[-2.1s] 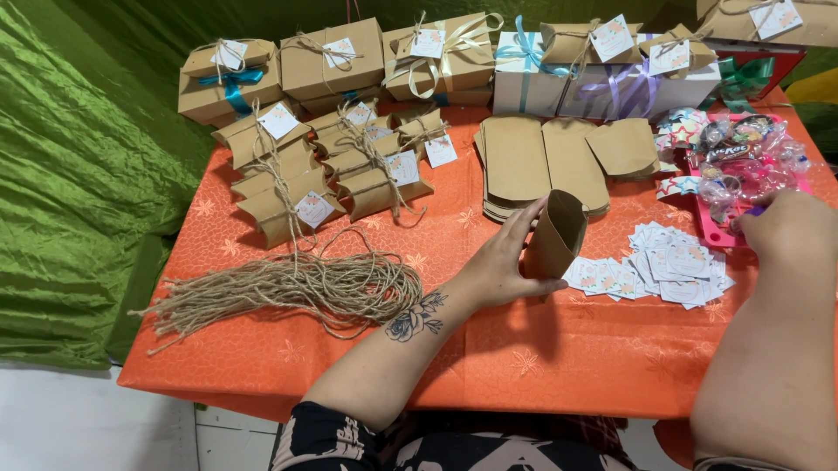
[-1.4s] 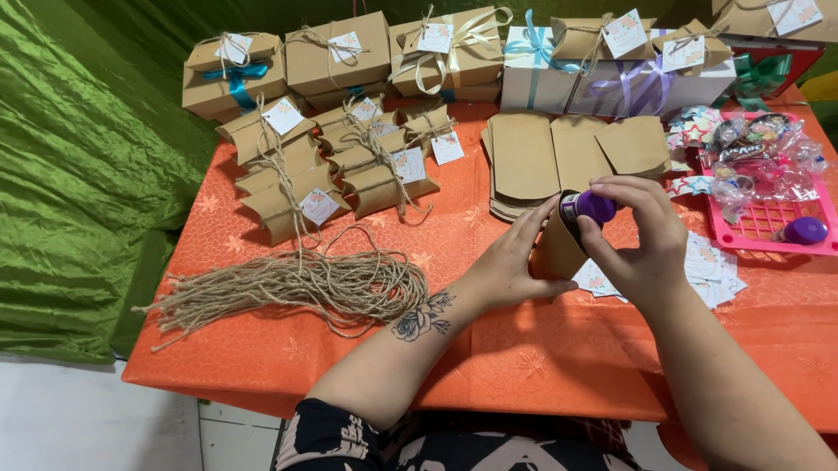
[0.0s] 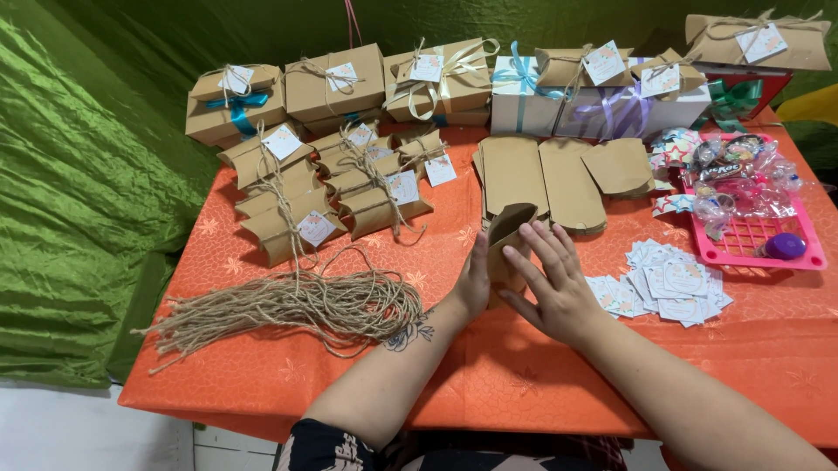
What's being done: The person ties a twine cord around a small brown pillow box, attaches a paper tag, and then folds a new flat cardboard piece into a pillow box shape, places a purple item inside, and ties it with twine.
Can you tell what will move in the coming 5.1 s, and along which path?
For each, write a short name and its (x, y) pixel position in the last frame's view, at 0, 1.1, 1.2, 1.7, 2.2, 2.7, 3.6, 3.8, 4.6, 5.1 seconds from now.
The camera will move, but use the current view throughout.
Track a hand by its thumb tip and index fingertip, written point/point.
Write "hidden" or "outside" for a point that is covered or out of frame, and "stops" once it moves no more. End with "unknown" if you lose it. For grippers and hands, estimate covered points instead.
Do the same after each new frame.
brown cardboard pillow box: (508, 249) (509, 260) (510, 254) (524, 260) (520, 271) (523, 257) (524, 316) (513, 312) stops
pile of white paper tags: (665, 285) (665, 285) (665, 285) (665, 285) (665, 285) (665, 285) (646, 292) (656, 291) (641, 304) (641, 304)
left hand: (483, 231)/(531, 217) (490, 241)/(542, 225) (500, 242)/(530, 215) (519, 234)/(506, 221) (513, 236)/(511, 239) (514, 241)/(499, 213) (554, 287)/(548, 243) (453, 260)/(445, 247) (362, 299)/(358, 297) (366, 310)/(363, 309)
right hand: (499, 287)/(502, 249) (517, 273)/(508, 255) (508, 282)/(504, 260) (561, 245)/(556, 225) (540, 250)/(532, 240) (568, 241)/(564, 214) (626, 300)/(634, 271) (608, 310)/(612, 281) (462, 327)/(462, 304) (409, 308)/(396, 291)

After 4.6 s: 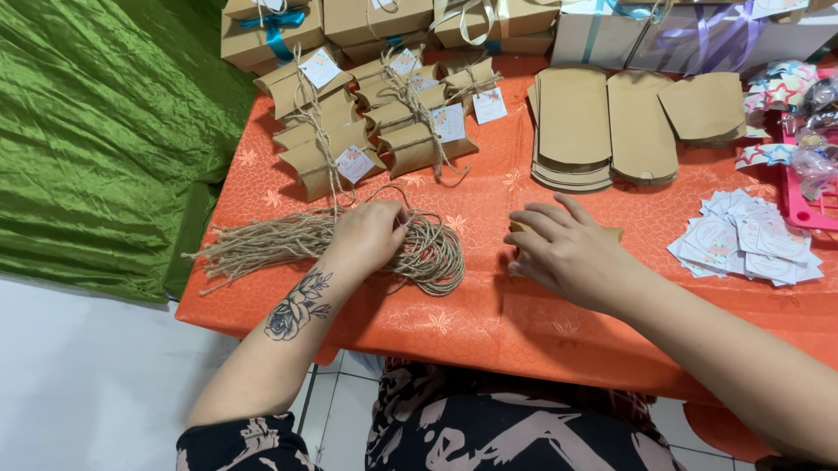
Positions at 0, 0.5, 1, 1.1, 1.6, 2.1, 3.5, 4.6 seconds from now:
brown cardboard pillow box: (576, 241) (576, 241) (576, 241) (576, 241) (576, 241) (576, 241) (576, 241) (587, 218)
single twine cord: hidden (390, 194) (402, 181) (410, 188) (520, 171) (552, 181) (612, 224) (663, 231)
left hand: (405, 229)/(401, 227) (411, 239)/(407, 238) (406, 243)/(407, 199) (384, 231)/(388, 213) (375, 189)/(382, 187) (555, 129)/(573, 107) (391, 168)/(400, 168) (539, 230)/(543, 203)
right hand: (512, 263)/(514, 239) (455, 241)/(443, 222) (414, 186)/(410, 184) (447, 158)/(439, 153) (665, 128)/(658, 127) (576, 137)/(575, 132) outside (629, 256)/(632, 218)

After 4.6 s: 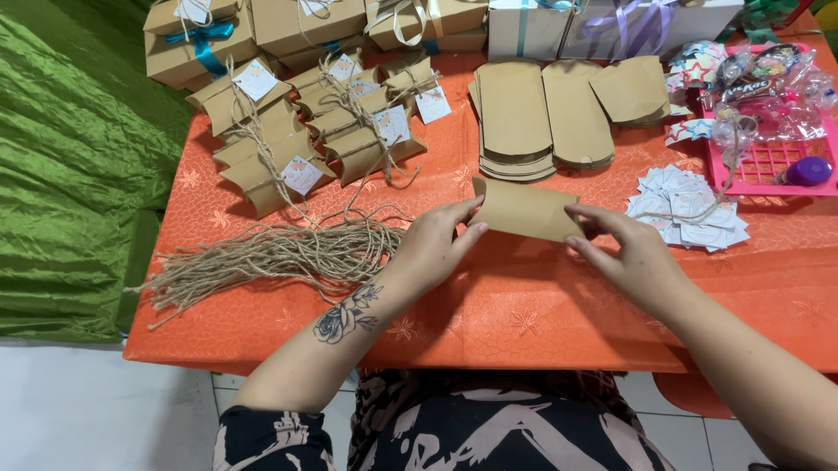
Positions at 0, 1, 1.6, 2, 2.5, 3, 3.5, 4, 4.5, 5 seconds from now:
single twine cord: (596, 216) (578, 211) (570, 207) (568, 211) (567, 214) (574, 214) (449, 215) (453, 216) (458, 212) (496, 205)
left hand: (482, 226)/(485, 200) (434, 211)/(431, 218) (489, 245)/(469, 185) (479, 248)/(469, 180) (478, 244)/(464, 193) (410, 213)/(431, 193) (398, 183)/(383, 197) (374, 172)/(363, 169) (464, 178)/(463, 171) (491, 197)/(495, 192)
right hand: (569, 242)/(568, 206) (601, 206)/(603, 208) (573, 221)/(559, 177) (586, 211)/(576, 175) (586, 218)/(586, 209) (611, 199)/(607, 197) (601, 200)/(583, 180) (659, 132)/(653, 111) (544, 176)/(510, 174) (512, 219)/(506, 222)

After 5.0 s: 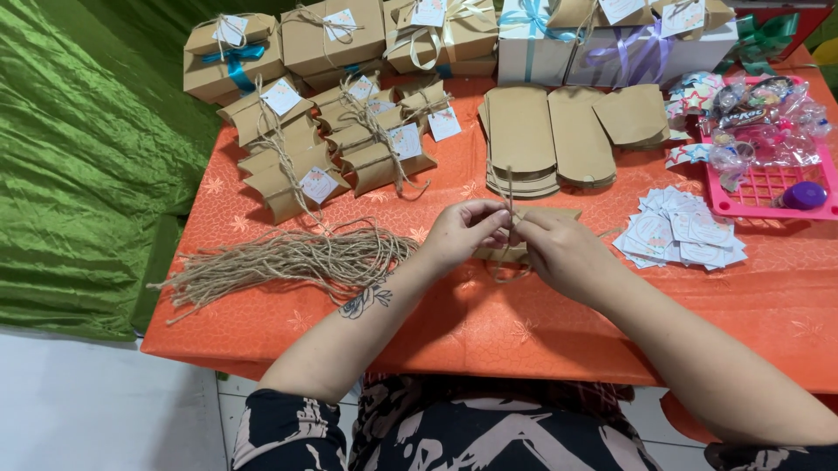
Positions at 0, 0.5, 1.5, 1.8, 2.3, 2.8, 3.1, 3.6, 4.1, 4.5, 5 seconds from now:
single twine cord: (509, 222) (513, 209) (585, 161) (584, 162) (563, 204) (534, 231) (541, 230) (555, 229) (546, 237) (537, 232) (538, 227)
left hand: (505, 215)/(509, 210) (518, 191)/(521, 190) (595, 81)/(600, 91) (578, 96)/(586, 98) (563, 128)/(563, 124) (399, 226)/(387, 203) (520, 244)/(525, 194) (542, 229)/(544, 224) (537, 234)/(544, 229) (511, 243)/(522, 216) (493, 234)/(491, 228)
right hand: (526, 236)/(520, 239) (538, 226)/(529, 217) (555, 268)/(553, 194) (563, 247)/(581, 193) (555, 219)/(546, 227) (645, 200)/(623, 200) (646, 188)/(617, 189) (587, 180)/(592, 192) (569, 249)/(559, 241) (551, 249)/(557, 242) (590, 214)/(600, 231)

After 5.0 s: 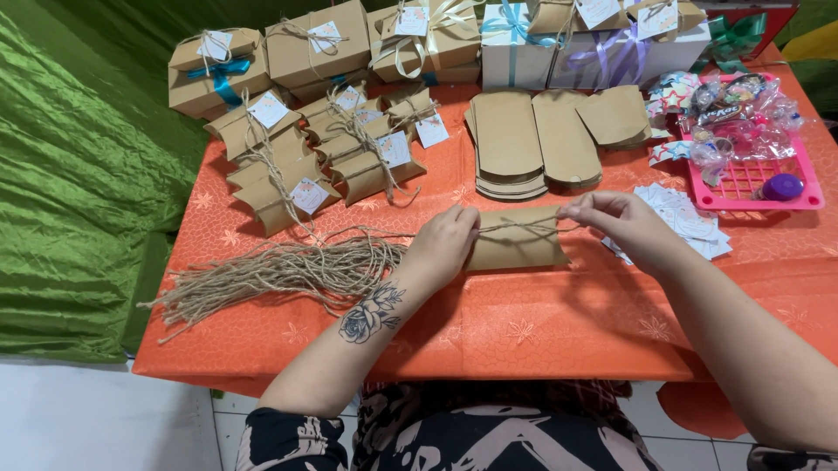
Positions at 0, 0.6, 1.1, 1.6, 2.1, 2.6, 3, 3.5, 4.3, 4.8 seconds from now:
single twine cord: (519, 226) (518, 227) (513, 232) (512, 230) (572, 207) (545, 206) (537, 237) (533, 238) (521, 241) (530, 231)
small white paper tag: hidden hidden hidden hidden hidden hidden hidden hidden (547, 189) (564, 197)
left hand: (476, 235)/(474, 230) (469, 233)/(472, 228) (456, 235)/(462, 233) (468, 243)/(464, 208) (578, 219)/(589, 197) (556, 206)/(564, 192) (543, 205)/(547, 186) (538, 199)/(548, 185) (535, 195)/(533, 191) (546, 193)/(544, 181)
right hand: (567, 211)/(578, 227) (600, 212)/(597, 221) (605, 225)/(607, 238) (646, 205)/(617, 210) (578, 224)/(566, 230) (663, 208)/(651, 207) (666, 234)/(656, 217) (686, 194)/(674, 180) (565, 189)/(560, 180) (559, 189)/(556, 178)

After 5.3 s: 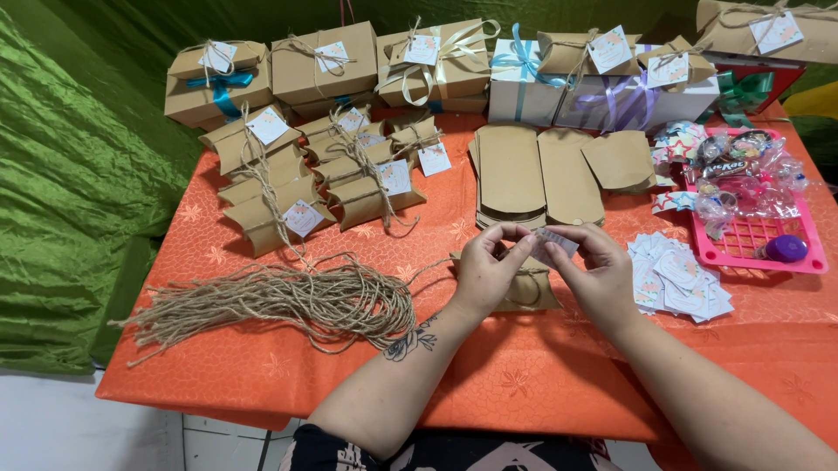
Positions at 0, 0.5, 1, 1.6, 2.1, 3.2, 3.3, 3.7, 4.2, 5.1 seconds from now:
single twine cord: (524, 273) (522, 274) (522, 275) (522, 276) (509, 273) (492, 273) (496, 273) stops
small white paper tag: (555, 243) (544, 242) (555, 236) (559, 241) (538, 252) (541, 288) (541, 288) (544, 287) (531, 290) (537, 289)
left hand: (532, 240)/(531, 234) (531, 241)/(532, 238) (538, 245)/(539, 235) (539, 242)/(540, 227) (507, 218)/(512, 214) (459, 196)/(446, 171) (475, 224)/(464, 185) (457, 270)/(461, 262) (466, 253)/(471, 253) (468, 268)/(467, 252)
right hand: (547, 242)/(547, 226) (548, 248)/(548, 240) (553, 241)/(549, 241) (562, 247)/(542, 253) (537, 261)/(525, 265) (527, 303)/(533, 284) (541, 275)/(538, 269) (557, 273)/(561, 267) (558, 270)/(553, 265) (560, 266)/(593, 281)

